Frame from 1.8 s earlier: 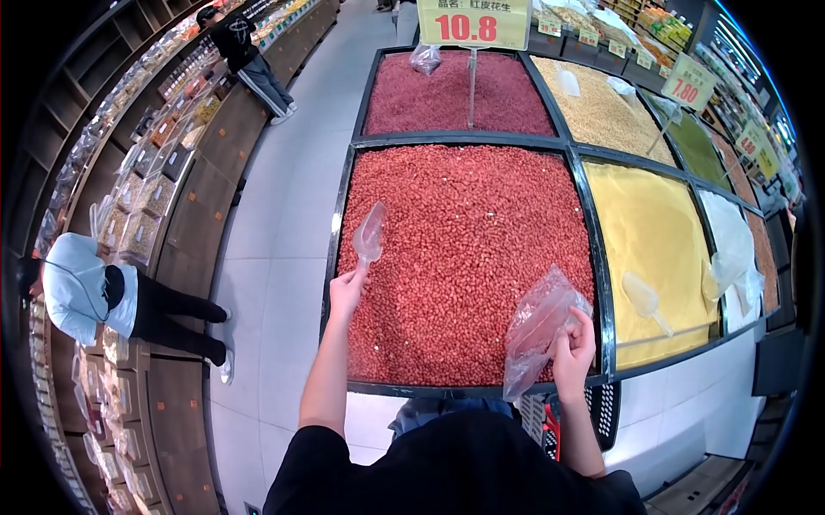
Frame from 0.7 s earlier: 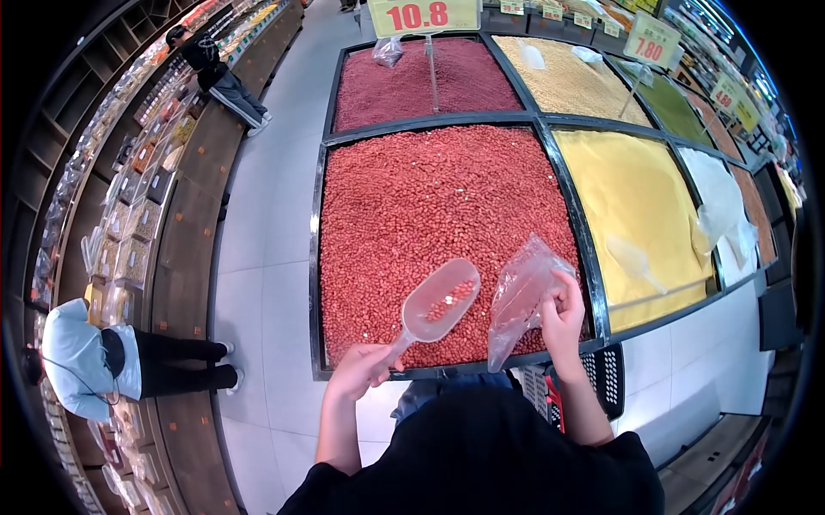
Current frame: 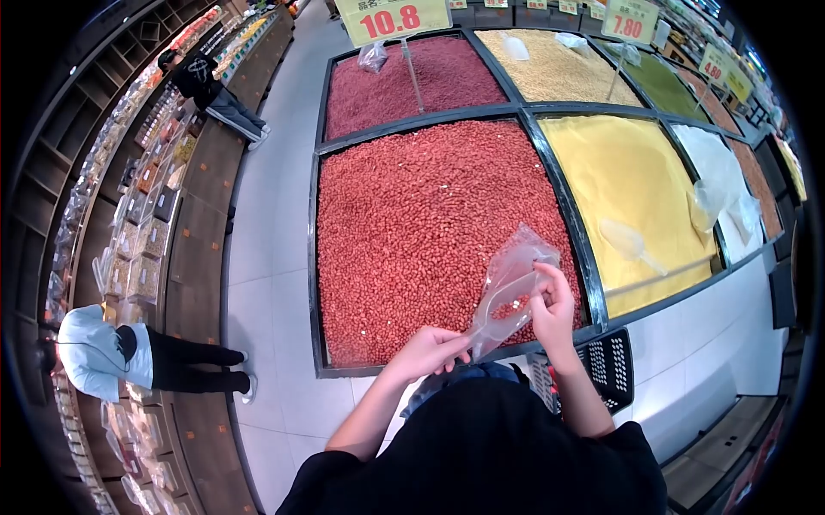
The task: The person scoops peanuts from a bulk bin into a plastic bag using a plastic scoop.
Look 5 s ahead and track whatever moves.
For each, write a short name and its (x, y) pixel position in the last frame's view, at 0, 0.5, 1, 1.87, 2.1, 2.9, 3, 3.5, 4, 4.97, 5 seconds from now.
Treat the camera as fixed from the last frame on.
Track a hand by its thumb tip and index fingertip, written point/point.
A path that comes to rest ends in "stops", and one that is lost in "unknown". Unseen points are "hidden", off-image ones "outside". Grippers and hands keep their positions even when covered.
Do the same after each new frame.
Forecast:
clear plastic scoop: (503, 313) (513, 291) (423, 293) (350, 243) (354, 244) (373, 241) (376, 244) (441, 301) (506, 307) (349, 270) (344, 269)
clear plastic bag: (520, 277) (527, 279) (520, 280) (516, 271) (516, 269) (514, 273) (513, 276) (508, 283) (514, 281) (504, 285) (503, 285)
left hand: (466, 339)/(472, 350) (488, 331)/(483, 309) (407, 354)/(416, 355) (361, 276)/(363, 278) (364, 276)/(367, 276) (371, 282)/(382, 279) (372, 289)/(384, 285) (387, 348)/(406, 354) (471, 336)/(474, 345) (358, 319)/(367, 323) (356, 315)/(364, 319)

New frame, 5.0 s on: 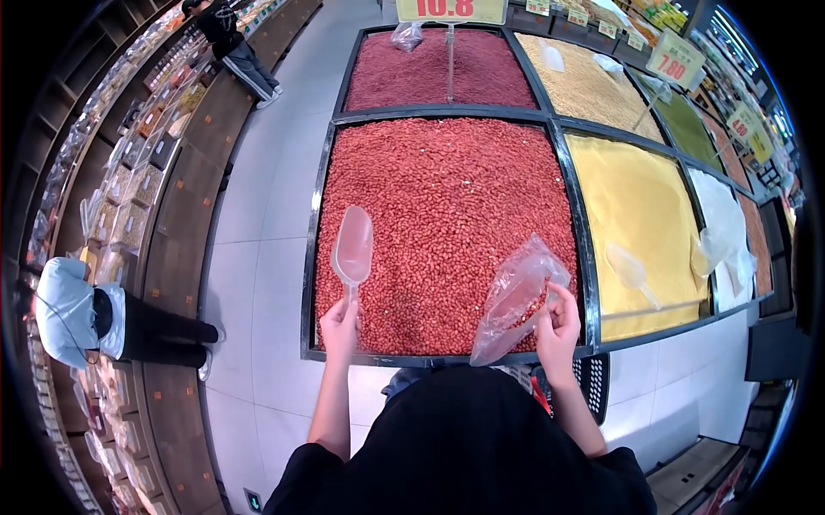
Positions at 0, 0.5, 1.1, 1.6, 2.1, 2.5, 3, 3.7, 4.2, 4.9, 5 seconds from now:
clear plastic scoop: (352, 251) (373, 247) (383, 250) (390, 251) (398, 256) (452, 301) (510, 312) (445, 289) (357, 276) (342, 279) (342, 279)
left hand: (357, 301)/(364, 307) (378, 293)/(382, 290) (391, 296)/(394, 291) (394, 296)/(401, 295) (381, 304)/(391, 305) (388, 335)/(403, 341) (486, 336)/(481, 348) (395, 343)/(403, 327) (357, 322)/(360, 319) (339, 320)/(333, 316) (364, 325)/(361, 324)

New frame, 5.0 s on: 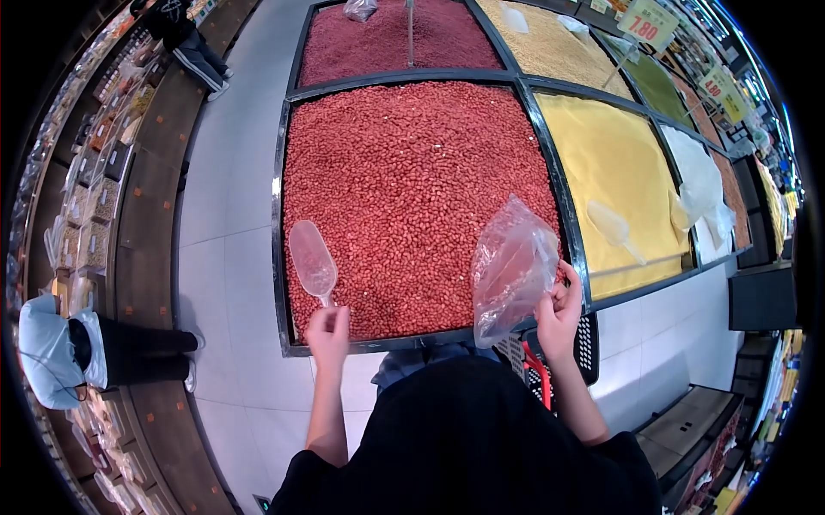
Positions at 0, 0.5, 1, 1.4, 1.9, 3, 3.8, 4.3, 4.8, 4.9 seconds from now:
clear plastic scoop: (313, 265) (313, 265) (313, 265) (313, 265) (313, 265) (313, 265) (316, 259) (327, 218) (344, 209) (347, 208)
clear plastic bag: (513, 269) (520, 258) (556, 237) (559, 228) (559, 234) (554, 233) (550, 240) stops
left hand: (344, 311)/(341, 311) (491, 307)/(482, 328) (534, 277)/(526, 301) (535, 250)/(533, 277) (523, 255)/(514, 252) (374, 296)/(342, 288) (328, 307)/(315, 307) (334, 259)/(327, 259) (350, 250)/(342, 250) (352, 251)/(346, 251)
right hand: (545, 293)/(561, 261) (553, 281)/(570, 257) (576, 247)/(591, 224) (572, 238)/(580, 240) (582, 259)/(591, 261) (591, 251)/(603, 222) (588, 248)/(608, 230) (591, 257)/(599, 233) (592, 261)/(598, 239) (591, 261)/(597, 240)

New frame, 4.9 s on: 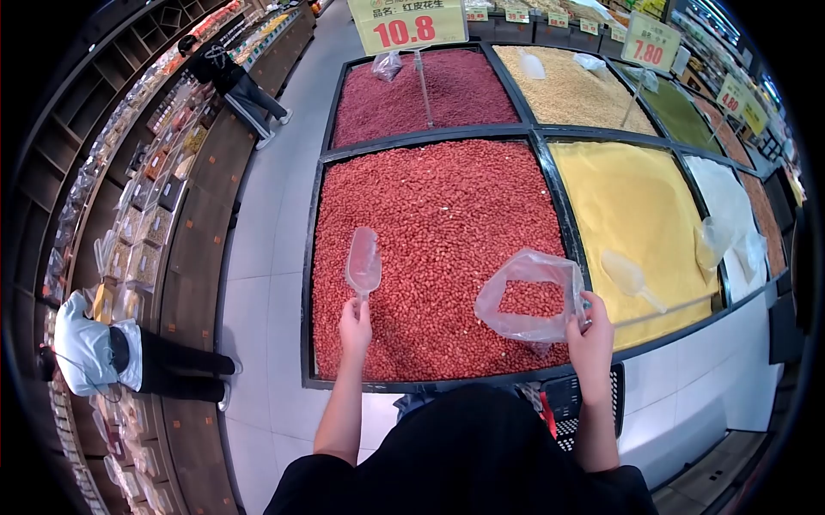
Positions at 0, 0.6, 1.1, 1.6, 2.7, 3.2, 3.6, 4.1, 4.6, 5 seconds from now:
clear plastic scoop: (363, 265) (372, 267) (384, 263) (386, 263) (378, 271) (390, 278) (435, 294) (511, 315) (528, 298) (525, 294)
left hand: (365, 303)/(361, 302) (371, 307)/(374, 306) (384, 306)/(384, 304) (385, 307)/(390, 306) (371, 312)/(381, 316) (360, 322)/(369, 329) (381, 337)/(392, 335) (459, 341)/(459, 346) (499, 324)/(489, 321) (497, 325)/(485, 319)

